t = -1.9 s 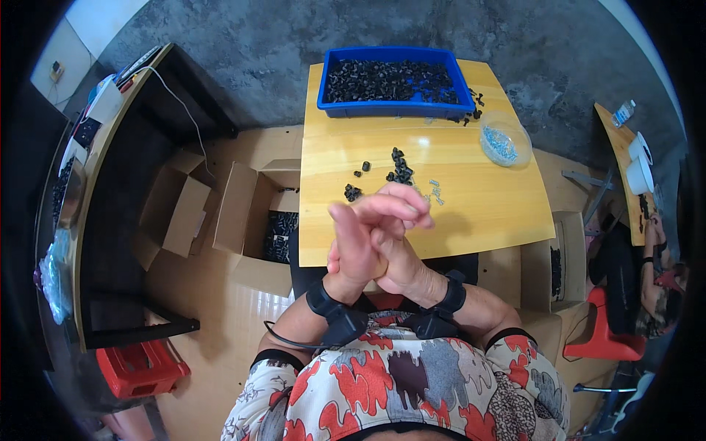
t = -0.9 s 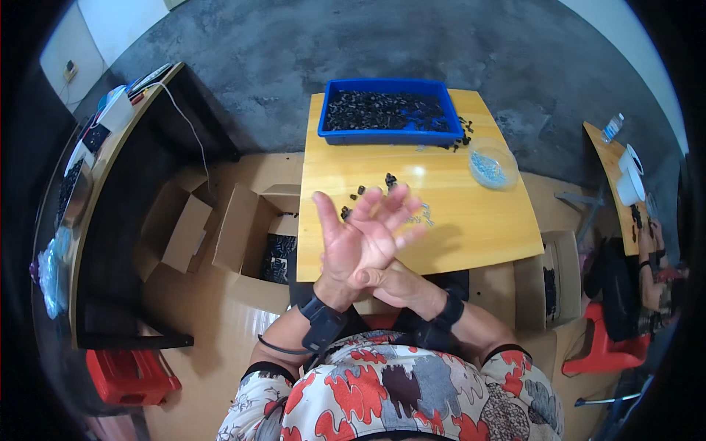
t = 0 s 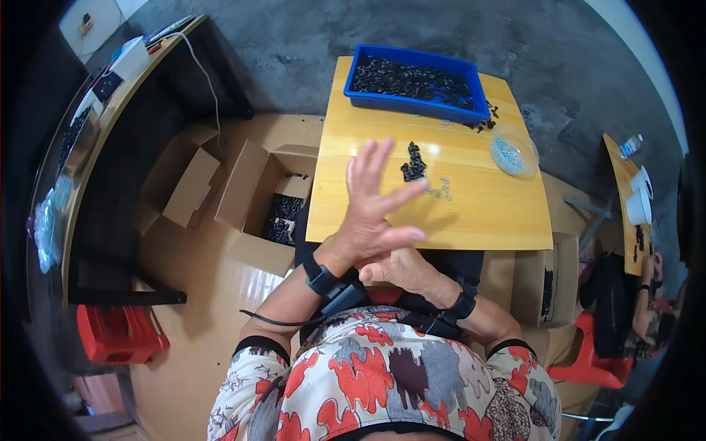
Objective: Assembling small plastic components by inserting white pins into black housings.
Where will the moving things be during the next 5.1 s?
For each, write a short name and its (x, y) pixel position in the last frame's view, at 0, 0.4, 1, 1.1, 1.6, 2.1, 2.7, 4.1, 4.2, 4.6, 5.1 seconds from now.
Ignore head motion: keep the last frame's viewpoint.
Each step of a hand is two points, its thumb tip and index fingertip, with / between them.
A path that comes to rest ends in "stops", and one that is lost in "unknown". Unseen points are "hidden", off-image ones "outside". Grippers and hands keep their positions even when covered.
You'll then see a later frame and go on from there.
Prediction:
left hand: (424, 232)/(425, 184) (412, 245)/(414, 213) (417, 301)/(424, 282) (408, 305)/(417, 288) (416, 306)/(410, 281) (421, 304)/(415, 281) (422, 283)/(420, 271) (359, 156)/(378, 206) (372, 167)/(383, 220) (356, 180)/(372, 229) (390, 208)/(394, 246)
right hand: (372, 272)/(354, 230) (403, 268)/(400, 256) (390, 282)/(379, 247) (387, 276)/(377, 252) (376, 247)/(366, 249) (386, 246)/(375, 244) (380, 260)/(378, 234) (385, 217)/(367, 182) (377, 227)/(359, 182) (366, 241)/(365, 191) (373, 251)/(369, 211)

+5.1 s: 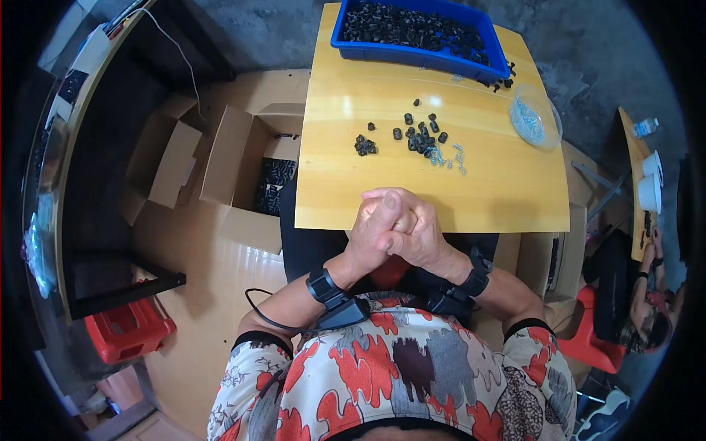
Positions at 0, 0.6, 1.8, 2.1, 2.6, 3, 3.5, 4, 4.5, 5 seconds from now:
small black plastic plunger: (432, 117) (432, 117) (438, 122) (447, 141) (428, 182) (452, 133) (446, 122) stops
black plastic housing: hidden hidden hidden hidden hidden hidden hidden (434, 139) (418, 216) (415, 214)
left hand: (396, 202)/(399, 238) (411, 243)/(399, 166) (376, 199)/(382, 192) (378, 198)/(384, 195) (407, 199)/(413, 195) (391, 202)/(395, 202) (393, 195)/(396, 194) (395, 195)/(397, 192) (415, 230)/(414, 221) (411, 223)/(412, 213)
right hand: (375, 257)/(369, 196) (427, 212)/(426, 196) (446, 124)/(440, 119) (455, 147)/(451, 142) (432, 189)/(428, 182) (457, 141)/(459, 132) (447, 152)/(446, 142) (442, 142)/(440, 138) (424, 218)/(426, 213) (421, 215)/(421, 210)

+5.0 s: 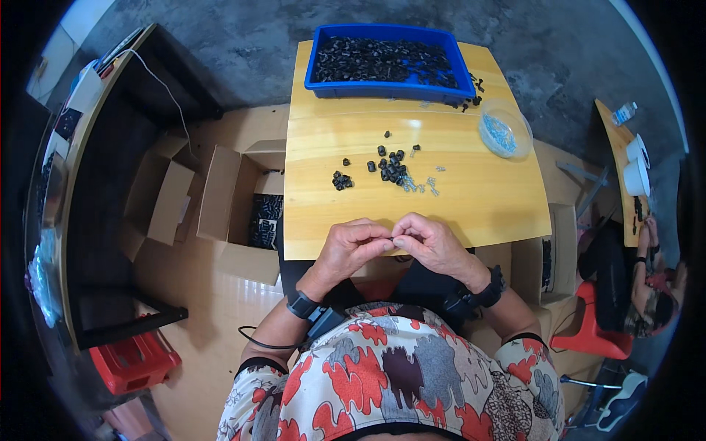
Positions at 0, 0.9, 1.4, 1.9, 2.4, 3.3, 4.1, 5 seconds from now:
black plastic housing: (392, 238) (373, 228) (379, 222) (378, 228) (375, 225) (374, 231) (373, 240) (360, 224)
left hand: (389, 247)/(389, 238) (363, 231)/(367, 226) (366, 224)/(373, 215) (366, 232)/(376, 223) (363, 228)/(372, 219) (361, 230)/(370, 224) (366, 241)/(374, 235) (351, 227)/(358, 216)
right hand: (397, 239)/(397, 234) (417, 159)/(416, 154) (380, 221)/(378, 214) (379, 226)/(378, 218) (381, 231)/(379, 217) (375, 240)/(380, 223) (378, 246)/(380, 233) (425, 149)/(425, 146)

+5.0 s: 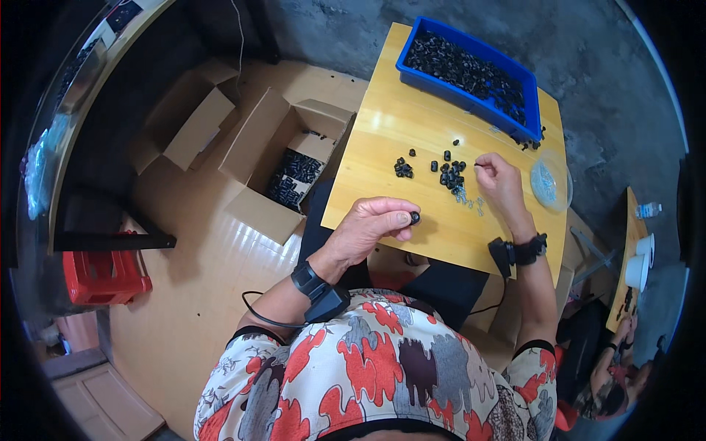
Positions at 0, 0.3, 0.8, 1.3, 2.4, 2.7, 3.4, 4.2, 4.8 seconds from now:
small black plastic plunger: (477, 164) (442, 224) (426, 238) hidden (414, 233) (415, 230) (418, 224) (421, 226) (423, 227)
black plastic housing: (414, 217) (420, 223) (424, 232) (419, 230) (416, 230) (417, 229) (417, 224) (422, 225) (425, 226)
left hand: (404, 217)/(413, 209) (409, 225)/(418, 216) (413, 232)/(422, 223) (407, 227)/(417, 222) (405, 227)/(415, 221) (405, 225)/(417, 225) (406, 213)/(423, 218) (421, 214)/(428, 223) (420, 229)/(425, 238)
right hand: (482, 169)/(483, 167) (447, 225)/(445, 215) (431, 233)/(429, 225) (420, 231)/(423, 222) (420, 233)/(418, 221) (417, 236)/(414, 222) (412, 226)/(430, 215) (416, 236)/(442, 227) (412, 235)/(441, 230)

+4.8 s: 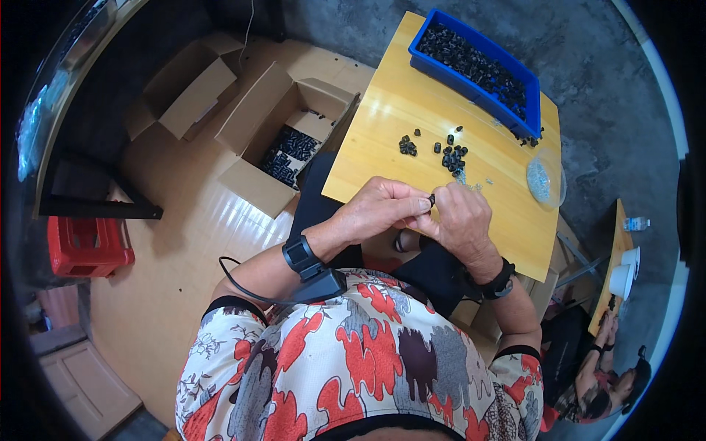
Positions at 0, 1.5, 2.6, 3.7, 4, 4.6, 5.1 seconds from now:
small black plastic plunger: (432, 197) (441, 206) (442, 201) (432, 223) (432, 220) (433, 214) (433, 221)
black plastic housing: (430, 201) (438, 209) (441, 204) (430, 225) (429, 224) (430, 216) (429, 223)
left hand: (426, 202)/(429, 212) (430, 215)/(433, 220) (433, 206)/(439, 211) (429, 233)/(426, 244) (429, 233)/(421, 242) (428, 228)/(431, 222) (425, 231)/(430, 227)
right hand: (415, 210)/(445, 206) (425, 220)/(439, 205) (425, 217)/(454, 210) (419, 236)/(446, 229) (415, 242)/(445, 229) (430, 224)/(433, 212) (440, 219)/(436, 214)

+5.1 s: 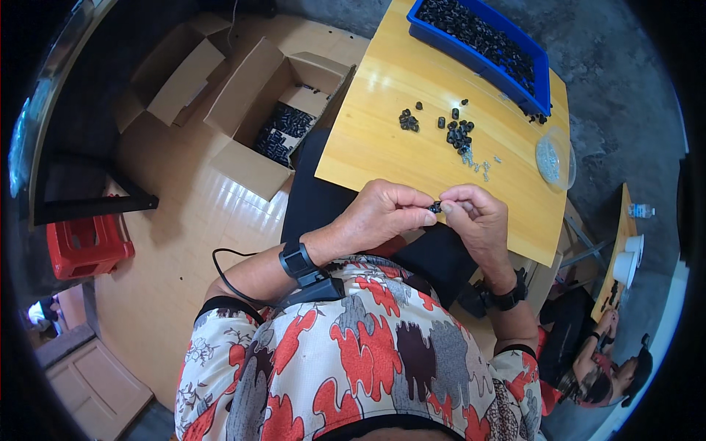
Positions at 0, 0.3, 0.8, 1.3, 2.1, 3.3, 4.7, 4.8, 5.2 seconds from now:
small black plastic plunger: (438, 205) (437, 205) (439, 214) (438, 211) (428, 212) (425, 197) (434, 201) (438, 203) (439, 209)
left hand: (429, 217)/(434, 212) (429, 218)/(434, 211) (428, 218)/(435, 210) (425, 223)/(433, 214) (423, 225)/(428, 211) (415, 206)/(424, 205) (424, 216)/(429, 223) (426, 220)/(431, 227) (430, 220)/(426, 229)
right hand: (445, 204)/(441, 198) (441, 208)/(435, 192) (443, 220)/(438, 204) (441, 216)/(445, 206) (429, 218)/(431, 215) (409, 214)/(427, 186) (410, 216)/(447, 211) (411, 219)/(448, 213) (418, 222)/(453, 218)

